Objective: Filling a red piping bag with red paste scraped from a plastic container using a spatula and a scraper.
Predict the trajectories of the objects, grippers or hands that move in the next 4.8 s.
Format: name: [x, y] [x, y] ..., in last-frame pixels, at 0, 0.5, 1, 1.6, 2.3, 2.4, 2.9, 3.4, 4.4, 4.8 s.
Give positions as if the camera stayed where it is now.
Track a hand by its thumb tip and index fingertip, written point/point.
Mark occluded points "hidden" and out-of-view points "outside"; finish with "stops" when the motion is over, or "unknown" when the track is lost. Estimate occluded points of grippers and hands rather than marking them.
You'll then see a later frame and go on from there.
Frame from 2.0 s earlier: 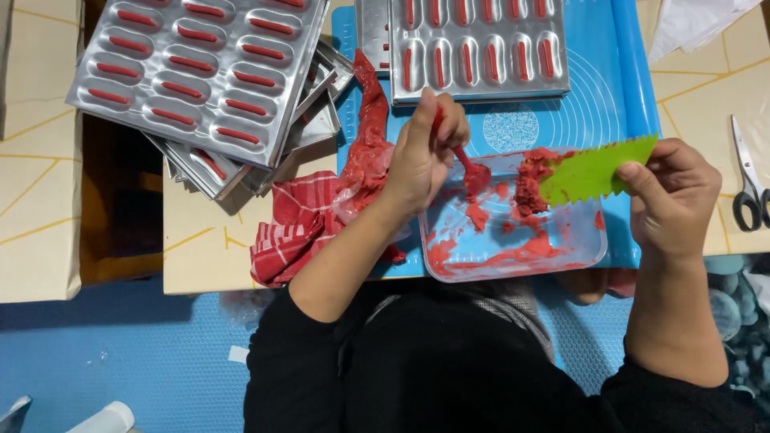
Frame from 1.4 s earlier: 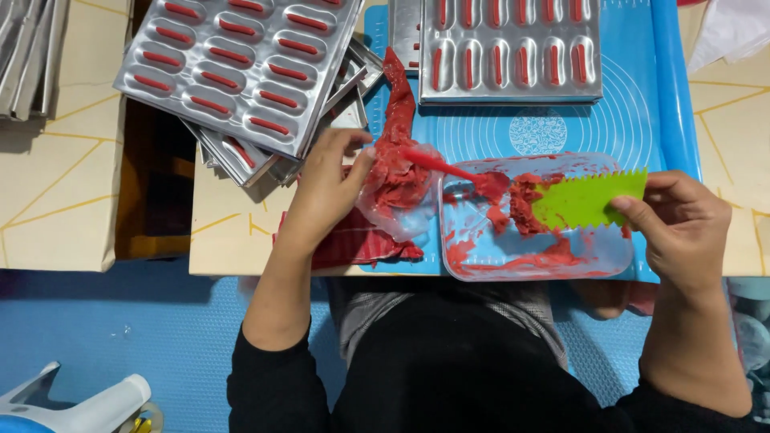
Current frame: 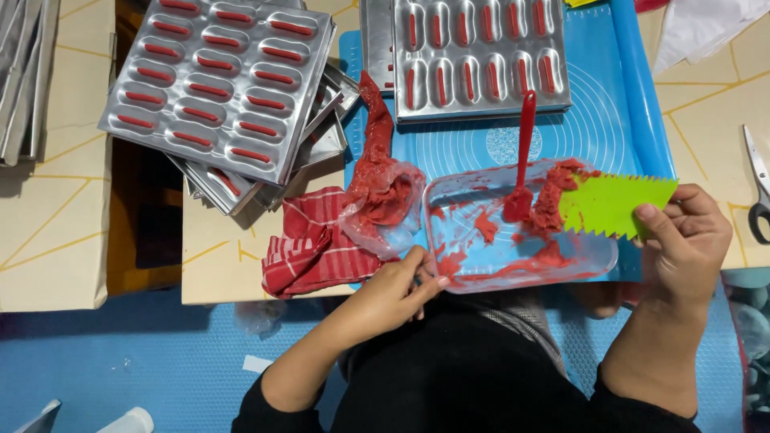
green serrated scraper: [616, 206] [594, 217] [397, 229] [409, 234] [402, 232] [403, 234] [395, 231] [398, 230] [394, 236] [397, 237]
red spatula: [523, 159] [523, 159] [523, 159] [523, 159] [523, 159] [523, 159] [564, 125] [556, 229] [421, 205] [455, 204]
clear plastic container: [521, 226] [552, 201] stops
red piping bag: [380, 183] [375, 188] [366, 181] [369, 179] [377, 179] [376, 180] [367, 173] [365, 181] stops
left hand: [443, 283]/[430, 277] [366, 221]/[336, 223] [337, 225]/[345, 237] [394, 229]/[410, 214] [343, 256]/[338, 259] [339, 254]/[332, 253] [343, 233]/[336, 230] [407, 277]/[401, 265] [386, 279]/[393, 269] [389, 277]/[387, 271]
right hand: [647, 211]/[667, 192] [611, 241]/[652, 234] [402, 260]/[395, 256] [395, 260]/[394, 256] [406, 255]/[405, 253] [401, 260]/[401, 254] [560, 103]/[562, 90] [570, 259]/[576, 237] [412, 205]/[413, 206] [466, 205]/[472, 196]

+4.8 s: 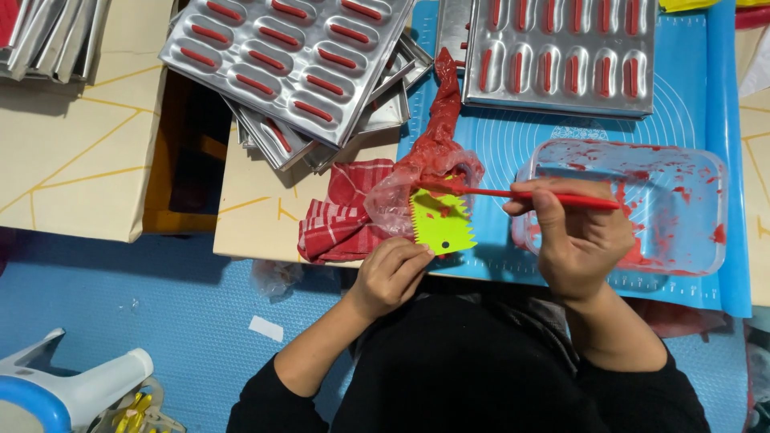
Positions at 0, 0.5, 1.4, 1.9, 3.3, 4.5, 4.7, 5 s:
green serrated scraper: [442, 220] [440, 214] [434, 225] [434, 221] [400, 190] [399, 183] [385, 181] [398, 185]
red spatula: [511, 195] [508, 247] [489, 213] [472, 191] [510, 174] [471, 207] [465, 219] [493, 202]
left hand: [426, 260]/[426, 253] [436, 254]/[442, 246] [418, 261]/[431, 250] [418, 254]/[430, 243] [367, 212]/[365, 199] [380, 196]/[382, 187] [359, 193]/[360, 186] [373, 199]/[374, 192]
right hand: [538, 194]/[547, 186] [533, 276]/[526, 260] [507, 227]/[496, 226] [487, 194]/[489, 186] [537, 177]/[561, 163] [477, 218]/[489, 216] [473, 235]/[479, 234] [510, 210]/[526, 212]

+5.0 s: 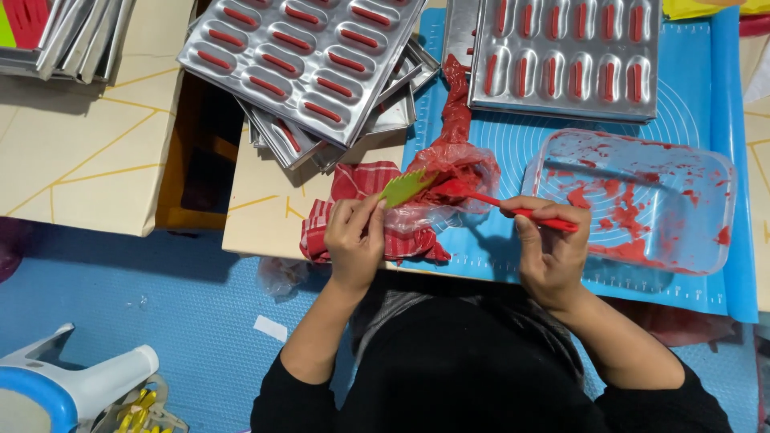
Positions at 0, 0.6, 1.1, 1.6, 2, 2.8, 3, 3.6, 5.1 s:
green serrated scraper: [407, 188] [410, 190] [405, 188] [413, 187] [416, 194] [411, 181] [415, 180] [428, 198] [421, 179]
red spatula: [500, 204] [499, 205] [500, 174] [471, 228] [471, 233] [491, 224] [480, 237] [475, 234] [505, 218]
left hand: [382, 201]/[383, 194] [395, 203]/[397, 197] [385, 205]/[387, 198] [396, 202]/[398, 197] [397, 211]/[404, 205] [391, 195]/[395, 189] [397, 192]/[400, 187] [408, 216]/[411, 210] [404, 192]/[404, 183]
right hand: [518, 214]/[533, 216] [516, 214]/[537, 217] [527, 164]/[539, 161] [478, 251]/[489, 251] [476, 255]/[485, 254] [509, 242]/[525, 246] [492, 266]/[499, 264] [487, 252]/[495, 253] [523, 246]/[541, 245]

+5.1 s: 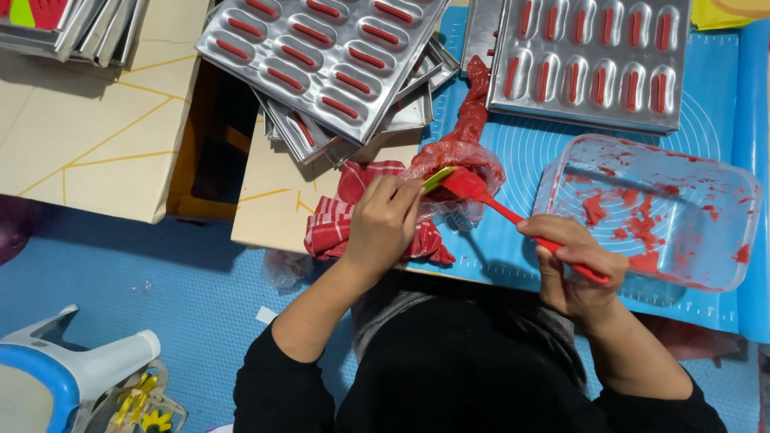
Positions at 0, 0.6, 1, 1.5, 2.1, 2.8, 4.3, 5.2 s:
green serrated scraper: [436, 179] [432, 177] [430, 185] [429, 182] [433, 188] [462, 210] [423, 172] [413, 167]
red spatula: [520, 221] [506, 236] [507, 219] [511, 227] [492, 226] [528, 215] [665, 241] [659, 194]
left hand: [417, 191]/[418, 183] [415, 183]/[415, 181] [409, 200]/[413, 194] [409, 197]/[413, 193] [412, 202]/[417, 196] [444, 228]/[448, 222] [392, 171]/[395, 157] [552, 188]/[555, 156]
right hand: [536, 251]/[555, 249] [517, 266]/[526, 270] [515, 238]/[530, 243] [532, 251]/[549, 255] [504, 242]/[522, 241] [540, 215]/[566, 228] outside/[763, 275] [707, 219]/[688, 190]

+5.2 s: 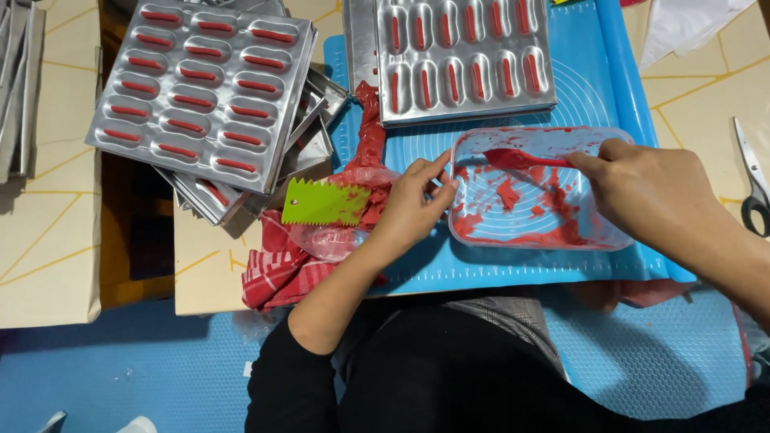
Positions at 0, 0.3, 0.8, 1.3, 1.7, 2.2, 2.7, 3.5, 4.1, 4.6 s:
red spatula: [556, 162] [527, 166] [492, 210] [497, 175] [465, 200] [484, 193] [460, 216] [482, 230] [491, 181] [473, 216]
clear plastic container: [543, 188] [536, 195] [511, 205] [493, 226] [487, 227] [484, 223] [491, 221] [484, 195] [469, 214] [456, 196]
left hand: [454, 185]/[452, 152] [448, 185]/[450, 154] [424, 191]/[424, 160] [411, 203]/[417, 170] [407, 201]/[413, 169] [418, 184]/[412, 145] [416, 183]/[420, 153] [410, 190]/[401, 146] [407, 198]/[398, 159] [385, 180]/[379, 145]
right hand: [602, 176]/[580, 152] [557, 180]/[541, 163] [537, 222]/[500, 202] [560, 167]/[534, 164] [523, 187]/[487, 185] [527, 195]/[505, 179] [500, 224]/[486, 214] [533, 243]/[507, 217] [544, 190]/[513, 173] [528, 223]/[498, 210]

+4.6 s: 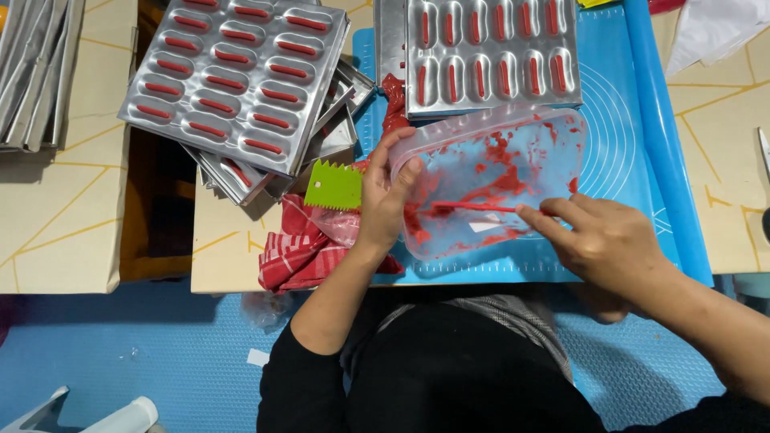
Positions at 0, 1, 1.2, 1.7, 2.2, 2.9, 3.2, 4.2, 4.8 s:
red spatula: [499, 209] [535, 196] [572, 153] [535, 186] [552, 165] [503, 180] [478, 197] [559, 172] [575, 171]
clear plastic container: [491, 182] [484, 183] [491, 187] [486, 187] [495, 185] [500, 181] [510, 190] [504, 179] [497, 177]
left hand: [417, 165]/[413, 132] [423, 172]/[412, 135] [435, 178]/[421, 140] [430, 176]/[416, 141] [438, 186]/[428, 153] [443, 185]/[431, 152] [449, 184]/[441, 152] [454, 196]/[441, 157] [453, 195]/[436, 150]
right hand: [554, 219]/[525, 204] [586, 220]/[563, 196] [621, 168]/[595, 149] [579, 202]/[559, 182] [574, 184]/[570, 167] [525, 193]/[517, 188] [507, 202]/[495, 202] [588, 190]/[581, 173] [613, 190]/[603, 174]

